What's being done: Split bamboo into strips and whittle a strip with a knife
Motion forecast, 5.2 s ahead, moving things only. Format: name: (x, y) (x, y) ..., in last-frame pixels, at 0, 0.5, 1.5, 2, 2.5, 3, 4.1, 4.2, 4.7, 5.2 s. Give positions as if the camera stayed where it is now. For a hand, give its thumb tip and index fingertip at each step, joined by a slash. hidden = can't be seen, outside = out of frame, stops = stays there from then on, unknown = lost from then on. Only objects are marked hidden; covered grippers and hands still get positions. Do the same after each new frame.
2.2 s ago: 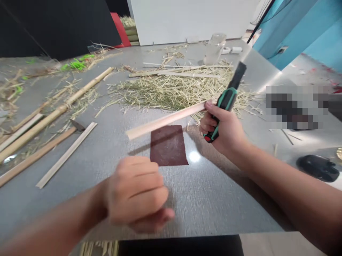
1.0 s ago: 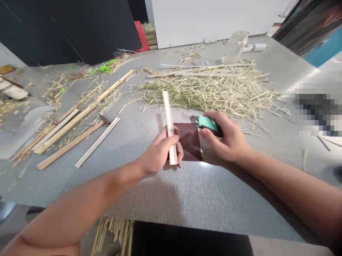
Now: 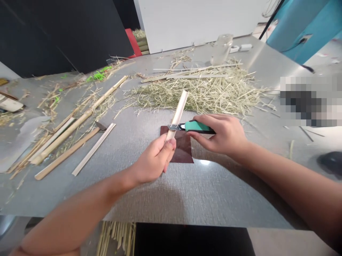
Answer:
flat split bamboo strip: (175, 124) (168, 125) (158, 118) (158, 120) (157, 120) (154, 120) (150, 125) (149, 124) (143, 126) (170, 151)
green and black utility knife: (196, 127) (213, 106) (193, 146) (193, 151) (192, 155) (192, 155) (197, 146) (198, 146) (207, 145) (210, 124)
left hand: (175, 139)/(170, 153) (169, 132)/(171, 145) (175, 134)/(170, 138) (173, 132)/(170, 136) (159, 126)/(173, 137) (170, 131)/(172, 137) (164, 130)/(169, 147) (169, 133)/(169, 147) (169, 129)/(181, 148) (179, 144)/(177, 153)
right hand: (187, 135)/(193, 126) (204, 111)/(212, 111) (187, 152)/(183, 146) (192, 153)/(181, 147) (194, 155)/(182, 150) (195, 155)/(184, 148) (192, 149)/(186, 143) (193, 149)/(187, 144) (193, 143)/(190, 137) (199, 128)/(195, 115)

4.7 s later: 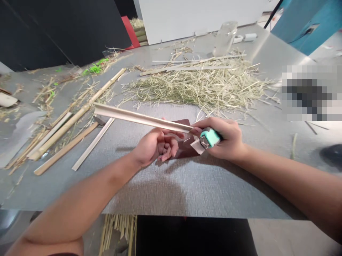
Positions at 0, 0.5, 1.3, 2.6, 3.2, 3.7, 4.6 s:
flat split bamboo strip: (143, 119) (171, 145) (172, 132) (176, 131) (168, 131) (175, 131) (174, 142)
green and black utility knife: (209, 139) (212, 118) (191, 129) (205, 109) (225, 89) (204, 113) (209, 111)
left hand: (170, 122)/(182, 142) (181, 138)/(179, 147) (171, 129)/(174, 140) (180, 140)/(178, 146) (177, 132)/(178, 141) (178, 134)/(175, 148) (182, 137)/(179, 149)
right hand: (195, 137)/(192, 131) (200, 121)/(197, 108) (185, 136)/(186, 126) (198, 114)/(204, 111) (221, 89)/(227, 97) (195, 120)/(204, 115) (200, 114)/(218, 116)

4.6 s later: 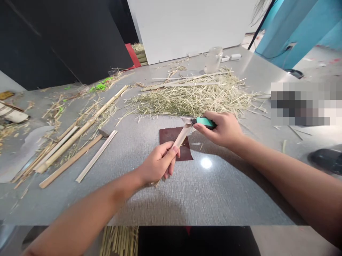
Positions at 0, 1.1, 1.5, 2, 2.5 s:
flat split bamboo strip: (172, 151) (172, 149) (182, 155) (170, 145) (170, 145)
green and black utility knife: (203, 122) (203, 125) (211, 111) (201, 124) (201, 123)
left hand: (179, 146)/(177, 158) (177, 144)/(176, 154) (183, 157)/(179, 164) (175, 143)/(173, 152) (175, 143)/(170, 153)
right hand: (194, 125)/(211, 127) (193, 128)/(209, 128) (201, 111)/(216, 120) (191, 127)/(211, 128) (192, 125)/(211, 126)

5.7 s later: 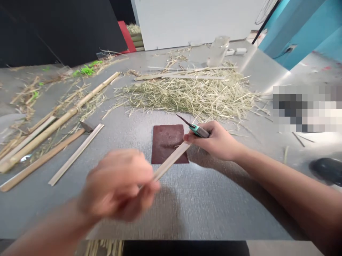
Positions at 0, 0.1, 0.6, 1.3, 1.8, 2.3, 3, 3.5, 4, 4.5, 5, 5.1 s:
flat split bamboo strip: (167, 164) (165, 168) (167, 156) (164, 142) (160, 141) (150, 139) (175, 137) (171, 145) (146, 135) (168, 143) (166, 139) (159, 134)
green and black utility knife: (197, 129) (199, 128) (207, 123) (201, 119) (205, 116) (200, 122) (206, 109) (200, 113) (253, 92) (209, 115) (261, 91) (232, 100)
right hand: (182, 140)/(198, 144) (184, 138)/(197, 143) (195, 127)/(208, 129) (190, 121)/(210, 125) (195, 118)/(216, 123) (189, 127)/(210, 130) (196, 109)/(211, 116) (192, 114)/(208, 118) (241, 81)/(241, 105) (199, 114)/(214, 123) (243, 84)/(239, 106) (228, 93)/(228, 110)

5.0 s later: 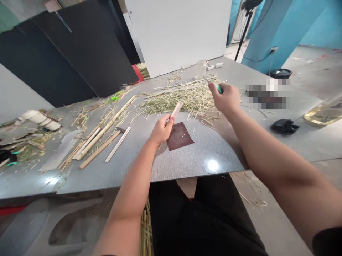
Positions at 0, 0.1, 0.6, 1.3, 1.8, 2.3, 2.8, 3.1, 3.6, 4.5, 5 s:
flat split bamboo strip: (170, 122) (166, 121) (170, 122) (172, 122) (172, 119) (169, 117) (176, 116) (159, 113) (155, 114) (176, 109) (179, 119)
green and black utility knife: (217, 87) (205, 95) (187, 108) (183, 115) (215, 90) (182, 115) (204, 94) (201, 96) (186, 115) (210, 95) (207, 95)
left hand: (175, 116)/(172, 124) (172, 116)/(170, 123) (175, 119)/(176, 122) (183, 125)/(174, 126) (177, 118)/(173, 125) (171, 117)/(170, 123) (183, 123)/(175, 126) (163, 111)/(166, 119) (169, 111)/(169, 115) (154, 110)/(173, 125) (171, 124)/(177, 132)
right hand: (205, 85)/(213, 98) (199, 91)/(207, 102) (181, 110)/(189, 111) (177, 117)/(185, 119) (204, 88)/(212, 98) (177, 116)/(185, 118) (197, 96)/(205, 102) (194, 98)/(203, 103) (178, 121)/(182, 122) (198, 97)/(204, 101) (196, 97)/(202, 101)

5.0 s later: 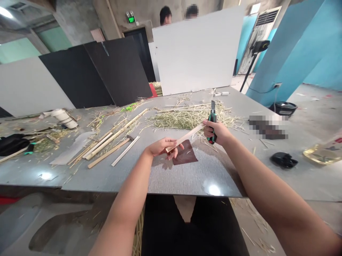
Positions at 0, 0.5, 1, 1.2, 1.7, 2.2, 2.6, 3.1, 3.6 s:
flat split bamboo strip: (185, 137) (179, 125) (179, 124) (182, 125) (185, 125) (188, 129) (185, 127) (182, 126) (188, 128)
green and black utility knife: (212, 121) (196, 131) (185, 137) (187, 134) (214, 117) (195, 127) (211, 117) (190, 133) (217, 118)
left hand: (178, 141)/(182, 149) (177, 130)/(177, 140) (179, 132)/(176, 140) (182, 132)/(179, 142) (183, 134)/(183, 140) (187, 136)/(185, 144) (184, 135)/(185, 140) (179, 133)/(179, 136) (182, 135)/(182, 137)
right hand: (202, 121)/(207, 125) (189, 130)/(197, 135) (186, 133)/(191, 141) (190, 129)/(193, 138) (217, 112)/(215, 126) (197, 122)/(200, 134) (211, 114)/(211, 124) (184, 134)/(192, 137) (211, 116)/(216, 123)

